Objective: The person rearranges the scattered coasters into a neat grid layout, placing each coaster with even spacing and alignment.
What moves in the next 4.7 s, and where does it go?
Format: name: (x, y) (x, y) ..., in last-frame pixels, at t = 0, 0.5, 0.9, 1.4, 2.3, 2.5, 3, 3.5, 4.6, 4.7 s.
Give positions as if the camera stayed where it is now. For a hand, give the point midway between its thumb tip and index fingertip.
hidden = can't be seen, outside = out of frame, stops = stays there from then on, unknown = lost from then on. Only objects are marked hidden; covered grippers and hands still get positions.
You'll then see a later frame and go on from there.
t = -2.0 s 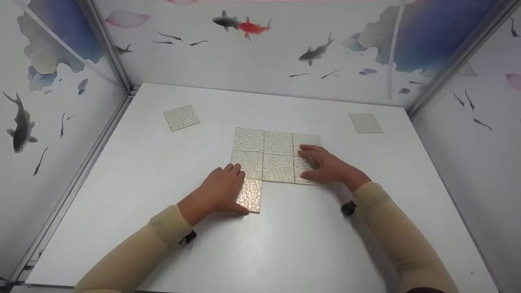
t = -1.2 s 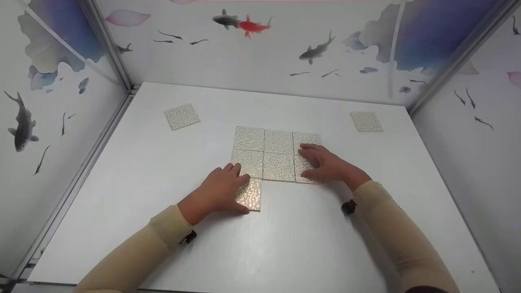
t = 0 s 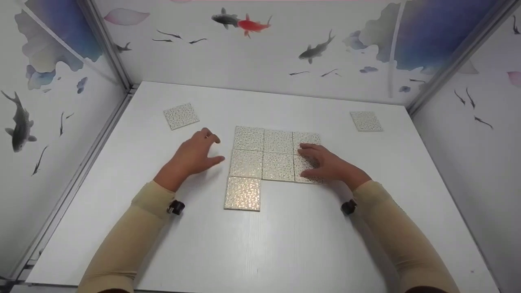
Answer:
square cream and gold patterned coaster: (181, 116) (181, 116) (181, 116) (182, 114) (183, 115) (182, 115) (185, 120) (190, 121) (225, 132) (229, 135)
left hand: (226, 152) (195, 120) (189, 114) (185, 115) (184, 120) (184, 121) (185, 124) (191, 126) (226, 136) (230, 139)

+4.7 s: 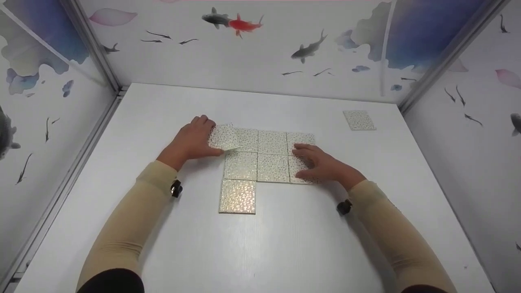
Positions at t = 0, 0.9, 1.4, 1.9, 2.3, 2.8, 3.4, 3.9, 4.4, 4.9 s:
square cream and gold patterned coaster: (222, 138) (251, 153) (261, 161) (271, 172) (275, 178) (277, 181) (276, 189) (274, 195) stops
left hand: (224, 141) (252, 155) (262, 163) (271, 174) (275, 180) (278, 183) (276, 191) (276, 196) (276, 201) (275, 201)

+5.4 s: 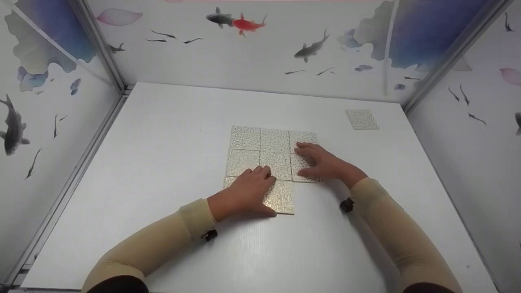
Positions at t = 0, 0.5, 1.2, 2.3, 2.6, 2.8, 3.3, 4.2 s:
left hand: (277, 200) (276, 202) (273, 194) (254, 182) stops
right hand: (299, 162) (299, 162) (299, 162) (299, 162) (300, 162) (300, 162) (298, 162) (362, 124)

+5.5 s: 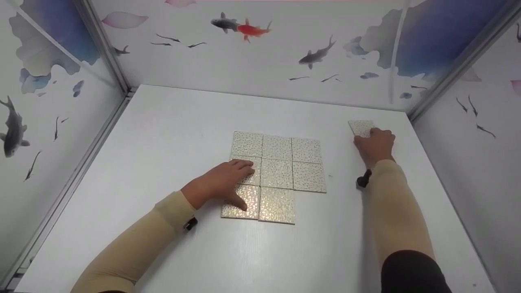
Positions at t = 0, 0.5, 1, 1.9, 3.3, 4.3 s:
square cream and gold patterned coaster: (364, 130) (354, 134) (346, 137) (317, 165) (312, 192) (314, 206)
right hand: (367, 136) (358, 139) (351, 144) (327, 172) (324, 198) (323, 212)

